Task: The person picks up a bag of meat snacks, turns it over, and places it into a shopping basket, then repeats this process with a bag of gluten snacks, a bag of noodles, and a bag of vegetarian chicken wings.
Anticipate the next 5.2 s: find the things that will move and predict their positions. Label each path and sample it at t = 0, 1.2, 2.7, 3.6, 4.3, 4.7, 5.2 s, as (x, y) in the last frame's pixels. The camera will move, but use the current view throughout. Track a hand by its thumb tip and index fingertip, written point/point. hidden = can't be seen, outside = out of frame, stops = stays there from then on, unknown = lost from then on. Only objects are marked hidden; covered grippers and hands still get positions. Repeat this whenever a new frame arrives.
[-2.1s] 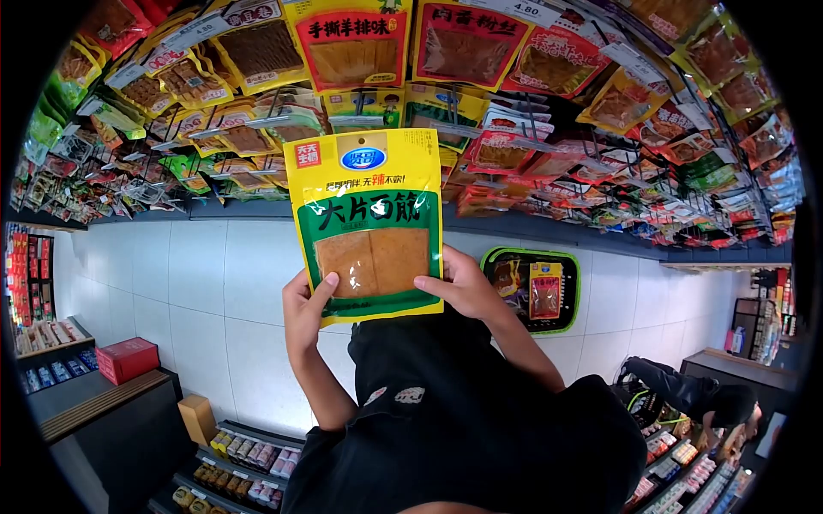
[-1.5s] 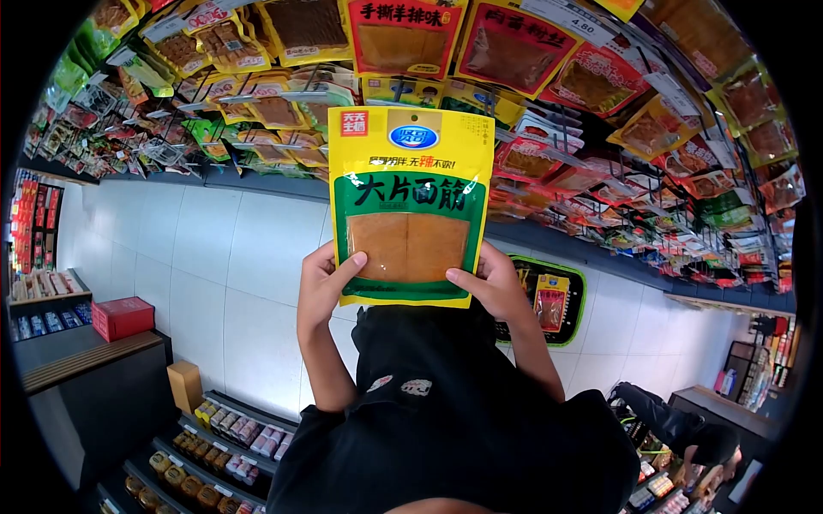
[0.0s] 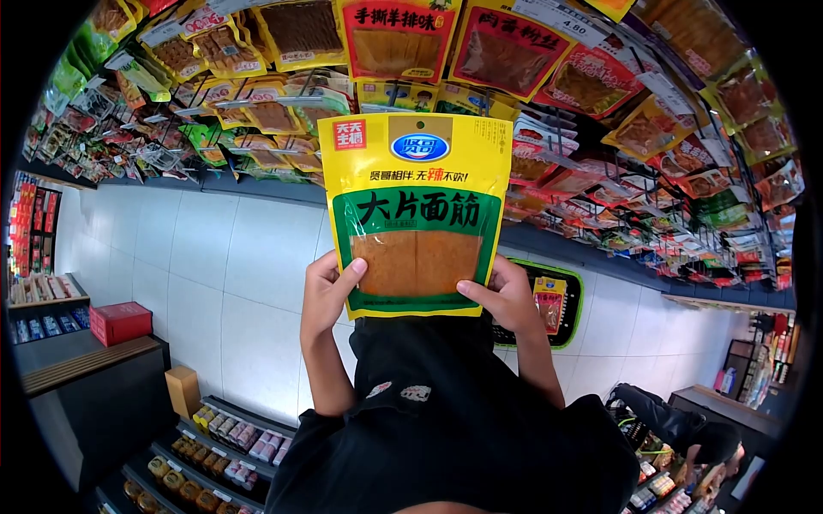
yellow and green gluten snack bag: (415, 218) (383, 208) (418, 197) (410, 203) stops
left hand: (363, 260)/(369, 254) (366, 244)/(366, 234) (357, 245)/(374, 240) (348, 244)/(367, 239) unknown
right hand: (465, 286)/(462, 258) (424, 298)/(432, 239) (436, 296)/(437, 262) (429, 303)/(426, 272) (428, 300)/(424, 273) (429, 300)/(423, 277) (429, 298)/(424, 292)

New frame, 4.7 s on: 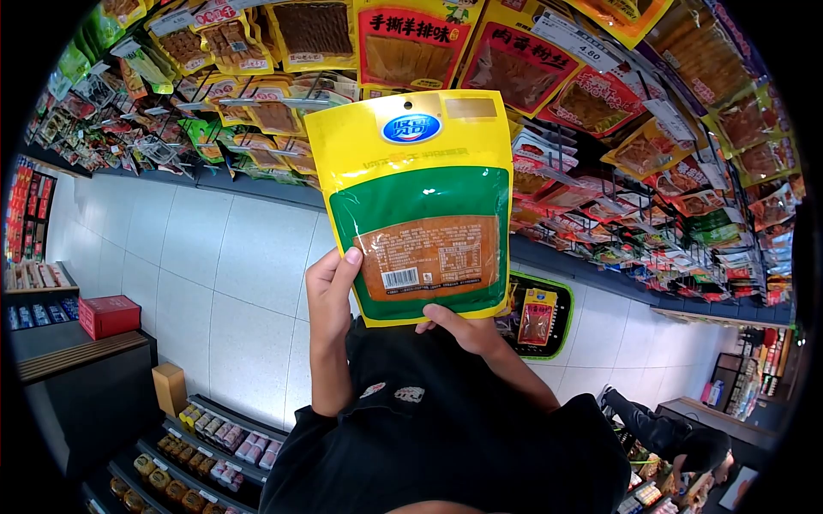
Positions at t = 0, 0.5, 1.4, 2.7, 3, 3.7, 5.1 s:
yellow and green gluten snack bag: (417, 211) (420, 210) (425, 212) (429, 214) (431, 215) (432, 216) (433, 208)
left hand: (354, 252)/(372, 246) (354, 251)/(374, 243) (359, 254)/(379, 247) (363, 259)/(383, 253) (365, 261)/(386, 256) (367, 263)/(387, 259) (372, 255)/(391, 251)

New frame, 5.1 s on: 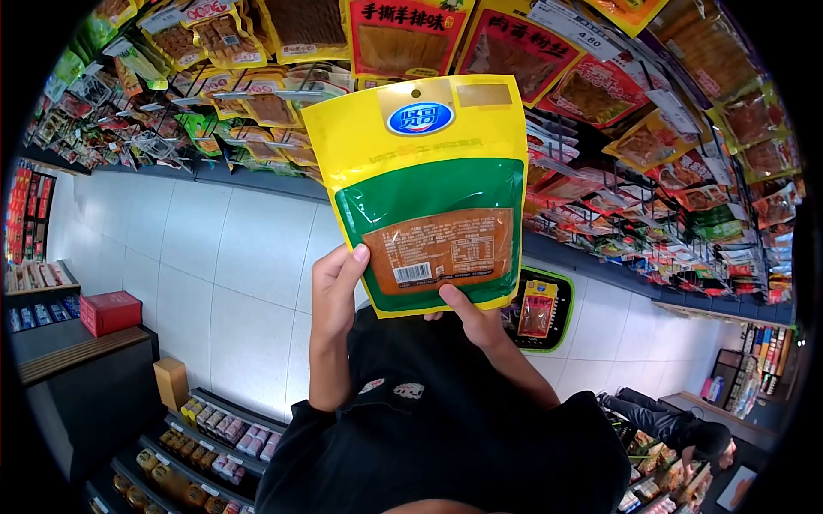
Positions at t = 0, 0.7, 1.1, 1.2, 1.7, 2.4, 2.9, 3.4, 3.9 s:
yellow and green gluten snack bag: (426, 200) (404, 218) (487, 230) (513, 241) (558, 316) (508, 295) stops
left hand: (361, 250)/(382, 245) (400, 264)/(420, 241) (504, 262)/(491, 241) (527, 274)/(515, 252) (550, 331)/(546, 319) (466, 332)/(460, 321) (424, 323)/(418, 324) (415, 296)/(411, 298) (412, 307)/(411, 310)
right hand: (446, 291)/(440, 272) (466, 284)/(461, 246) (531, 304)/(547, 277) (547, 315)/(558, 300) (571, 338)/(567, 333) (511, 313)/(513, 313) (519, 334)/(516, 337) (513, 330)/(513, 330) (526, 305)/(529, 303)

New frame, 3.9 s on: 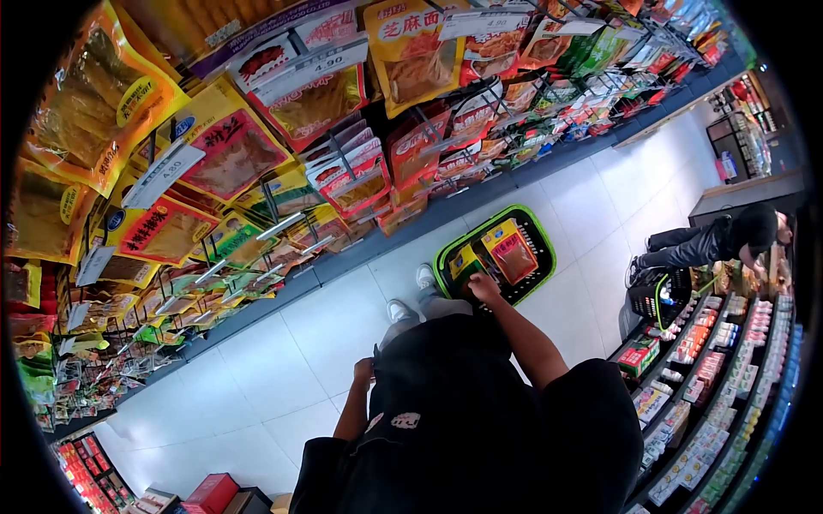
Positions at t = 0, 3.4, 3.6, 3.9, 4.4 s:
red and white vegetarian chicken snack bag: hidden (444, 169) (444, 169) (444, 169) (453, 129)
black shopping basket with green rim: (495, 258) (544, 221) stops
right hand: (468, 283)/(471, 278) (521, 252)/(510, 253) (526, 198)/(517, 197) (501, 116)/(512, 109) (496, 112)/(506, 104)

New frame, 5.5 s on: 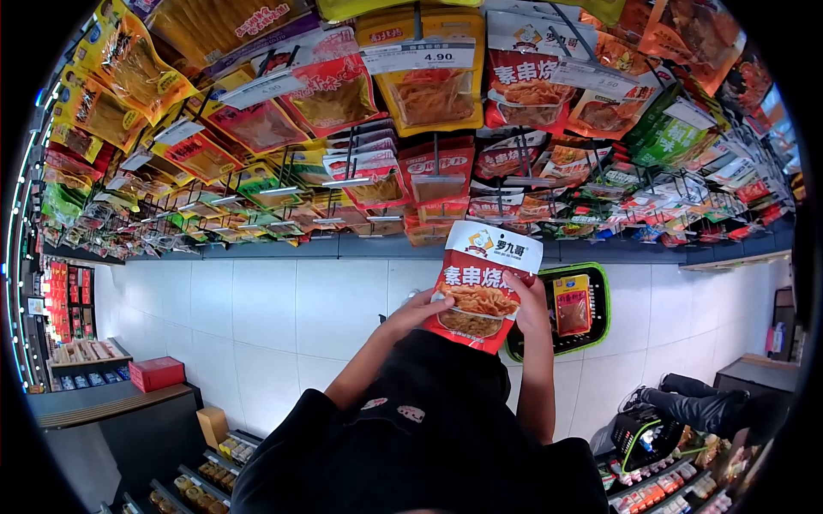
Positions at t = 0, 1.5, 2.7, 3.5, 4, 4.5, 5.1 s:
red and white vegetarian chicken snack bag: (482, 285) (414, 226) (407, 208) (410, 209) stops
left hand: (449, 298)/(453, 291) (302, 230)/(321, 224) (262, 226)/(292, 220) (266, 226)/(297, 223) (270, 228)/(301, 225) (272, 227)/(304, 224) (274, 233)/(305, 232)
right hand: (508, 275)/(508, 265) (351, 254)/(360, 232) (324, 259)/(331, 234) (329, 261)/(338, 235) (336, 262)/(343, 240) stops

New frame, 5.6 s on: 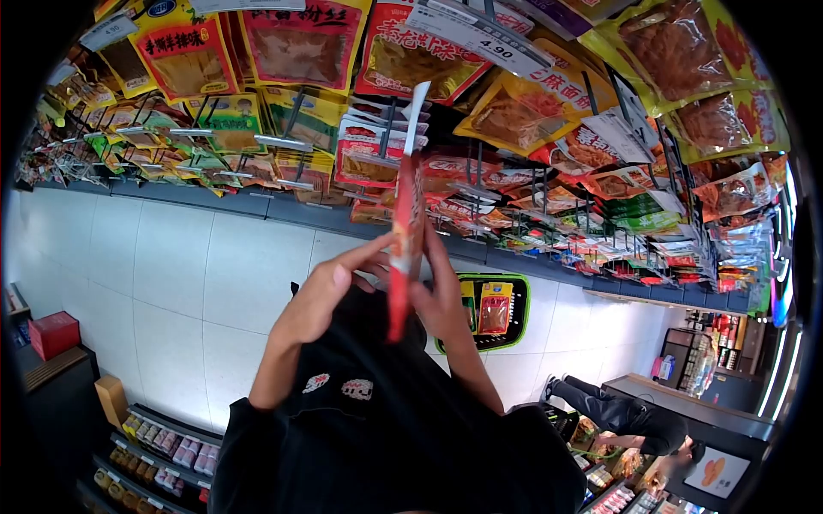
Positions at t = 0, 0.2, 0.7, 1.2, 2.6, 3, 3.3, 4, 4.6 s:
red and white vegetarian chicken snack bag: (406, 216) (435, 213) (424, 225) (416, 234) (409, 196) (410, 203) (405, 201) (398, 200) (394, 204)
left hand: (348, 265)/(388, 236) (373, 290)/(407, 258) (374, 271)/(378, 254) (364, 260)/(373, 251) (360, 304)/(362, 271) (360, 317)/(371, 281) (351, 314)/(365, 281) (340, 312)/(350, 282) (338, 316)/(344, 290)
right hand: (400, 286)/(427, 223) (473, 263)/(441, 234) (472, 256)/(417, 234) (479, 254)/(422, 230) (451, 308)/(447, 250) (465, 295)/(469, 241) (459, 294)/(466, 242) (454, 313)/(453, 257) (447, 319)/(445, 272)

